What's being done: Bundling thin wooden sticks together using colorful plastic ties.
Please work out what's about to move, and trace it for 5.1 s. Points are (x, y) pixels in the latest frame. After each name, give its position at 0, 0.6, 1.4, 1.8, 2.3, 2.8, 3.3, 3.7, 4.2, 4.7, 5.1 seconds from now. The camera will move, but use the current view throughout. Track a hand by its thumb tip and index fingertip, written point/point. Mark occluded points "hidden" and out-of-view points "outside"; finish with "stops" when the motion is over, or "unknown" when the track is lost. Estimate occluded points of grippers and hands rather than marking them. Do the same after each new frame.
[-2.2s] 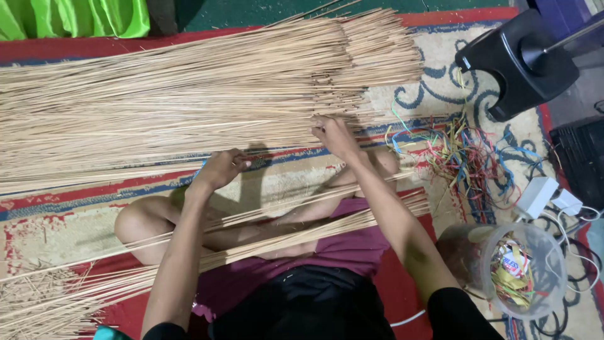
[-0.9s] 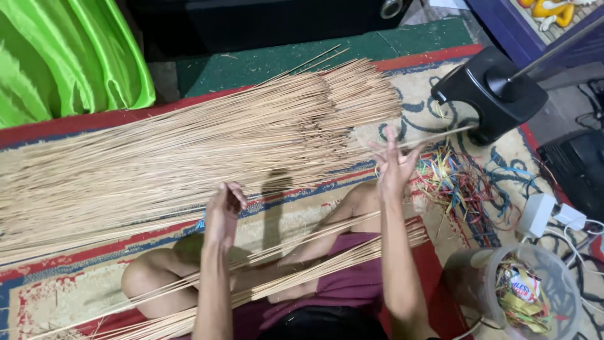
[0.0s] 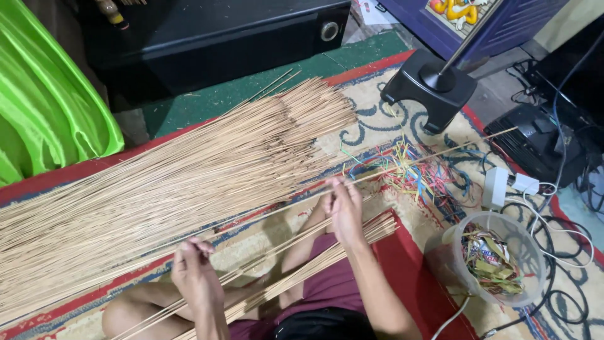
long thin wooden stick: (278, 205) (309, 211) (331, 209) (343, 203) (347, 210) (348, 209) (352, 206) (374, 206) (376, 184) (354, 199) (363, 194)
left hand: (193, 245)/(204, 242) (188, 260)/(202, 250) (228, 258)/(224, 236) (220, 258)/(229, 252) (222, 256)/(232, 255) (228, 258)/(236, 255) (216, 263)/(240, 254) (209, 263)/(232, 274) (215, 278)/(233, 273) (215, 263)/(226, 267) (234, 251)/(239, 250)
right hand: (331, 186)/(324, 185) (304, 207)/(300, 213) (301, 222)/(298, 228) (288, 228)/(284, 232) (285, 234)/(276, 242) (283, 237)/(275, 246) (280, 238)/(271, 245) (272, 248)/(268, 255) (271, 243)/(267, 250) (260, 247)/(258, 253) (267, 239)/(264, 244)

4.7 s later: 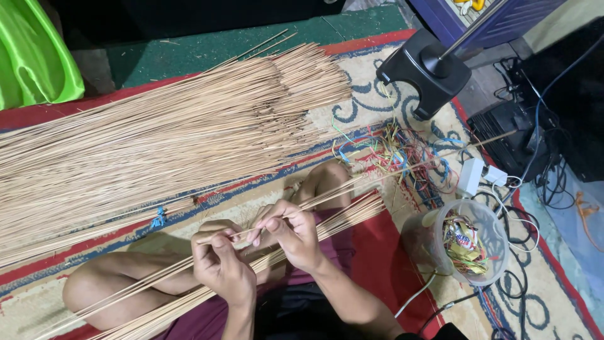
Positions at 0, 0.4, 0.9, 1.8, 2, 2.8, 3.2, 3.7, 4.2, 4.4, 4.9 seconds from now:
long thin wooden stick: (373, 179) (384, 175) (358, 173) (364, 187) (350, 182) (346, 178) (345, 178) (348, 175) (353, 170) (362, 189) (348, 192)
left hand: (217, 237)/(226, 241) (236, 225)/(240, 223) (243, 222)/(251, 222) (223, 230)/(230, 229) (230, 233)/(237, 231) (224, 235)/(227, 234) (220, 234)/(225, 236) (206, 231)/(214, 234) (213, 226)/(222, 230) (208, 224)/(218, 237) (206, 230)/(225, 236)
right hand: (269, 223)/(262, 228) (277, 214)/(270, 219) (284, 208)/(272, 217) (273, 216)/(262, 210) (250, 231)/(247, 231) (249, 234)/(242, 229) (248, 234)/(247, 238) (256, 236)/(259, 220) (255, 216)/(244, 220) (255, 221)/(244, 226) (263, 223)/(254, 227)

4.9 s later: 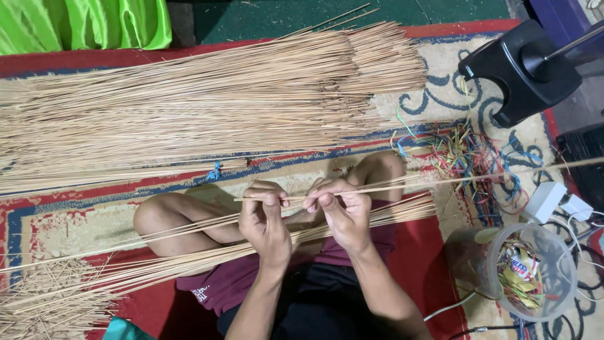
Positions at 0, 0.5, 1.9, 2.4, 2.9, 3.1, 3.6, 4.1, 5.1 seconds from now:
long thin wooden stick: (420, 184) (406, 189) (397, 187) (400, 190) (407, 191) (412, 182) (343, 155) (383, 176) (390, 186)
left hand: (269, 190)/(283, 200) (274, 188)/(287, 193) (301, 200)/(306, 200) (307, 214)/(302, 230) (292, 205)/(281, 160) (277, 185)/(286, 186) (211, 182)/(227, 182) (274, 186)/(269, 188) (271, 191)/(287, 193)
right hand: (322, 196)/(311, 199) (328, 193)/(315, 194) (339, 190)/(328, 191) (341, 192)/(332, 189) (339, 188)/(330, 185) (322, 191)/(314, 182) (328, 177)/(327, 174) (327, 182)/(314, 183) (348, 184)/(337, 184)

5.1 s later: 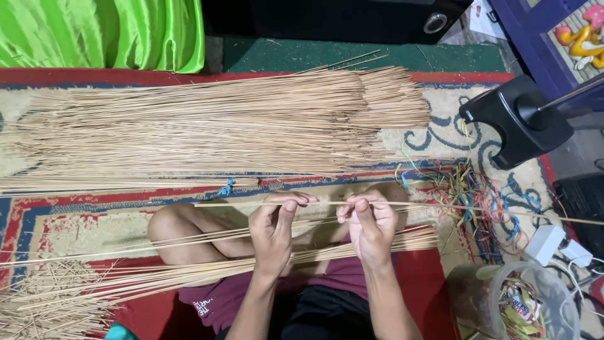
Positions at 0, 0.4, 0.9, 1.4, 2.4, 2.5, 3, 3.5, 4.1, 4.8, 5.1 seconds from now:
long thin wooden stick: (401, 204) (372, 205) (386, 204) (385, 200) (391, 199) (390, 199) (385, 201) (383, 203) (380, 200) (355, 198) (350, 198)
left hand: (292, 199)/(306, 202) (310, 213)/(318, 209) (306, 209)/(304, 209) (288, 206)/(286, 207) (304, 202)/(311, 209) (304, 204)/(311, 211) (311, 209)/(316, 211) (329, 223)/(330, 231) (332, 230)/(332, 233) (297, 203)/(307, 208) (290, 202)/(299, 207)
right hand: (361, 201)/(350, 200) (342, 209)/(338, 214) (346, 210)/(340, 204) (355, 218)/(342, 195) (371, 199)/(359, 201) (371, 199)/(359, 200) (368, 203)/(355, 205) (366, 206)/(356, 204) (370, 200)/(358, 201) (341, 211)/(336, 221) (341, 210)/(329, 198)

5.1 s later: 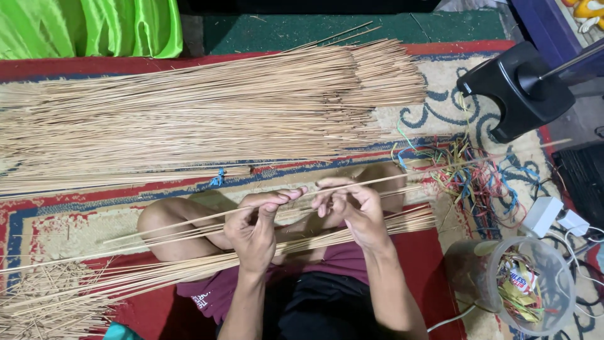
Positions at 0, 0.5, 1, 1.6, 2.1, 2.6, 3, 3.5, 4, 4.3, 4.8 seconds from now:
long thin wooden stick: (340, 188) (324, 185) (338, 177) (334, 194) (327, 197) (314, 192) (328, 189) (314, 181) (319, 185) (325, 184) (320, 178)
left hand: (276, 197)/(287, 201) (253, 198)/(267, 202) (258, 194)/(266, 206) (252, 187)/(268, 192) (279, 191)/(276, 194) (288, 195)/(278, 192) (280, 192)/(270, 189) (262, 180)/(254, 179) (259, 187)/(250, 189) (284, 190)/(268, 187) (293, 176)/(277, 172)
right hand: (331, 202)/(319, 188) (359, 199)/(356, 213) (352, 168)/(339, 175) (341, 190)/(330, 195) (341, 195)/(327, 197) (345, 190)/(333, 190) (350, 189)/(339, 186) (350, 186)/(342, 177) (337, 189)/(332, 183) (334, 183)/(327, 190) (341, 179)/(338, 176)

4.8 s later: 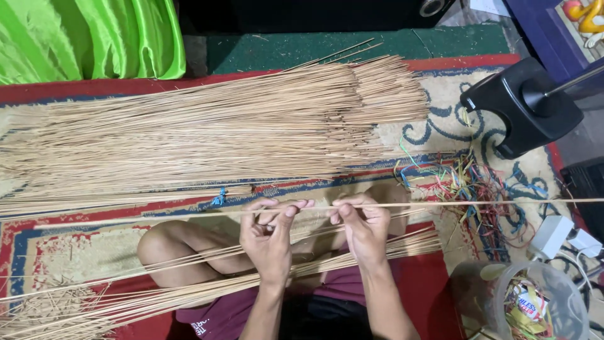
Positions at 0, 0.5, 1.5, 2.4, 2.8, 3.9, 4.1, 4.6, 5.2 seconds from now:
long thin wooden stick: (321, 208) (282, 192) (293, 189) (281, 208) (277, 212) (291, 205) (287, 209) (287, 211) (300, 201)
left hand: (293, 208)/(276, 204) (280, 190)/(265, 188) (274, 183)/(264, 188) (270, 202)/(253, 202) (276, 209)/(260, 212) (296, 203)/(274, 204) (301, 207)/(280, 207) (287, 210)/(293, 207) (279, 206)/(284, 203)
right hand: (342, 208)/(339, 204) (328, 186)/(324, 187) (331, 194)/(322, 192) (326, 203)/(313, 202) (324, 210)/(322, 205) (335, 203)/(330, 200) (326, 204)/(322, 203) (324, 198)/(316, 205) (301, 211)/(297, 217)

